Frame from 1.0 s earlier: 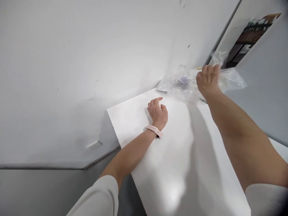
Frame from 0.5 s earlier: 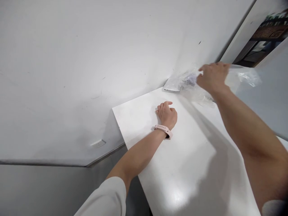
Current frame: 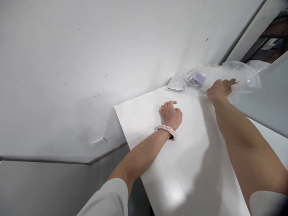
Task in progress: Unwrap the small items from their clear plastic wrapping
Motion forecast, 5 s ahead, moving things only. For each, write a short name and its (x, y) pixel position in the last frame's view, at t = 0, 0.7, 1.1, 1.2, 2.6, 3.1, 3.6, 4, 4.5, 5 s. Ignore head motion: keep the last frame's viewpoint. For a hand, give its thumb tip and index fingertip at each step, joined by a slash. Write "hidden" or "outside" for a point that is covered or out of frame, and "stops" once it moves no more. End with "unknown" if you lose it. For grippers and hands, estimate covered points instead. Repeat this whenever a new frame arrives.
large crumpled clear plastic: (234, 77) (237, 86) (237, 86) (237, 86) (237, 86) (218, 85) (236, 77) (267, 86) stops
stack of silver foil pouches: (177, 83) (173, 99) (190, 132) (198, 145) hidden hidden hidden hidden outside hidden
clear plastic wrap of foil pouches: (177, 83) (173, 99) (190, 132) (198, 145) hidden hidden hidden hidden outside hidden
purple sachets: (198, 78) (178, 85) (191, 108) (206, 120) hidden hidden hidden hidden hidden hidden
clear plastic wrap of purple sachets: (195, 79) (181, 81) (186, 100) (199, 110) hidden hidden hidden hidden hidden hidden
left hand: (175, 110)/(178, 104) (172, 101)/(161, 94) (172, 104)/(167, 96) (172, 104)/(168, 97) (195, 144)/(193, 113) (200, 84)/(201, 78) (232, 82)/(212, 71) unknown
right hand: (214, 82)/(216, 82) (172, 96)/(172, 91) (191, 128)/(186, 118) (206, 146)/(199, 133) unknown

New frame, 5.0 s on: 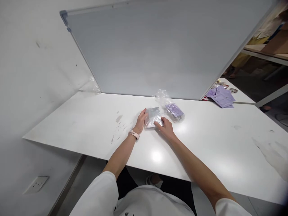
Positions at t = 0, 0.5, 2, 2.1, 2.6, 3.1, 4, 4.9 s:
stack of silver foil pouches: (153, 118) (149, 119) (155, 124) (153, 122) (145, 115) (153, 122) (158, 125) (158, 119)
clear plastic wrap of foil pouches: (153, 118) (151, 120) (157, 125) (155, 123) (145, 128) (150, 139) (161, 136) (159, 137)
left hand: (148, 113)/(148, 109) (145, 110)/(154, 114) (155, 127)/(155, 120) (154, 125)/(154, 117) (142, 115)/(141, 113) (154, 118)/(150, 121) (156, 126)/(154, 124) (156, 121)/(156, 121)

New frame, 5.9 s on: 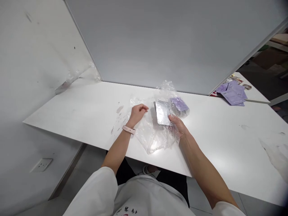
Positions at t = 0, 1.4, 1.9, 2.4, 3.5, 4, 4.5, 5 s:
stack of silver foil pouches: (163, 113) (163, 113) (237, 121) (229, 113) (240, 95) (231, 85) (221, 87) (221, 86)
clear plastic wrap of foil pouches: (152, 127) (153, 129) (140, 117) (122, 112) stops
left hand: (146, 110)/(148, 111) (160, 111)/(162, 110) (155, 119)/(158, 114) (194, 150)/(200, 136) (227, 108)/(233, 97) (228, 102)/(235, 91) (229, 101)/(233, 90) (229, 94)/(229, 94)
right hand: (168, 115)/(165, 115) (166, 117)/(166, 113) (235, 121)/(240, 122) (233, 116)/(238, 113) (227, 96)/(251, 95) (225, 88)/(240, 85) (227, 84)/(228, 81) (225, 86)/(226, 84)

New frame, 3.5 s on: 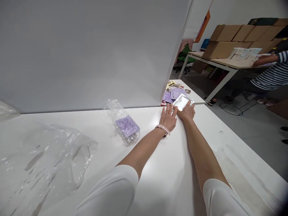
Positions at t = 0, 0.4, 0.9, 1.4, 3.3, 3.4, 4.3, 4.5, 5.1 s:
stack of silver foil pouches: (183, 103) (175, 94) (168, 97) (167, 97) hidden hidden hidden hidden hidden
purple sachets: (127, 126) (127, 126) (127, 126) (127, 126) (127, 126) (126, 125) (121, 159) (121, 155) (126, 151)
clear plastic wrap of purple sachets: (123, 122) (123, 122) (123, 122) (123, 122) (123, 122) (123, 121) (122, 151) (121, 149) (125, 149)
left hand: (176, 118)/(177, 107) (175, 112)/(177, 101) (175, 111)/(175, 100) (173, 105)/(174, 103) unknown
right hand: (174, 106)/(190, 101) (171, 98)/(181, 93) (171, 94)/(171, 91) (170, 96)/(171, 94) (148, 114)/(146, 113) (125, 127)/(127, 118) (116, 159)/(120, 147) (107, 172)/(122, 140) (127, 152)/(131, 143)

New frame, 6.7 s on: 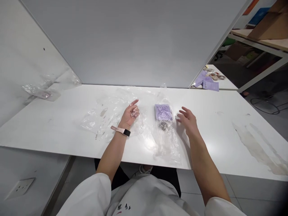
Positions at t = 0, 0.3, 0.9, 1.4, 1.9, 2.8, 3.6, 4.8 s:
purple sachets: (163, 112) (163, 112) (168, 107) (171, 112) (171, 112) (171, 112) (171, 112) (173, 118)
clear plastic wrap of purple sachets: (161, 126) (159, 127) (160, 122) (162, 121) (162, 124) (160, 129) (160, 129) (153, 127)
round brownish badge packets: (164, 125) (164, 125) (164, 125) (164, 125) (164, 125) (165, 124) (154, 110) (175, 116)
round pink badge packet: hidden hidden hidden (157, 110) (157, 110) (157, 110) (154, 111) (175, 118)
left hand: (138, 106)/(138, 100) (127, 105)/(118, 95) (144, 115)/(146, 110) (135, 113)/(142, 109) (142, 120)/(144, 126) (166, 141)/(166, 145) (165, 137)/(166, 139) (148, 118)/(149, 115)
right hand: (177, 113)/(180, 107) (155, 126)/(155, 116) (180, 115)/(179, 116) (191, 112)/(188, 109) (188, 119)/(190, 126) (164, 126)/(164, 123) (155, 114)/(153, 105) (178, 120)/(175, 115)

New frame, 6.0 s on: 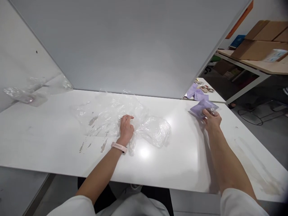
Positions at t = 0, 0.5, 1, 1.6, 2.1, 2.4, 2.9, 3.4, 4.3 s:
clear plastic wrap of foil pouches: (108, 115) (108, 115) (108, 115) (108, 115) (108, 115) (126, 122) (115, 122) (108, 117) (115, 125)
purple sachets: (203, 109) (196, 90) (192, 92) (195, 91) (194, 90) (195, 93) stops
clear plastic wrap of purple sachets: (151, 130) (151, 130) (151, 130) (151, 130) (151, 130) (169, 142) (146, 145) (117, 139) (108, 140)
round brownish badge packets: (212, 112) (199, 90) (188, 98) stops
round pink badge packet: (212, 113) (199, 90) hidden hidden hidden (192, 103) stops
left hand: (128, 127)/(133, 119) (129, 126)/(134, 120) (130, 118)/(134, 111) (193, 106)/(192, 100) (194, 101)/(199, 96) (170, 155)/(174, 135) (136, 154)/(141, 152) (112, 136)/(112, 134) (94, 129)/(95, 122)
right hand: (202, 110)/(209, 111) (193, 91)/(200, 85) (189, 95)/(196, 91) (201, 97)/(199, 94) (200, 96)/(199, 94) (210, 100)/(214, 95) (146, 123)/(149, 112) (116, 134)/(116, 125) (100, 122)/(89, 133)

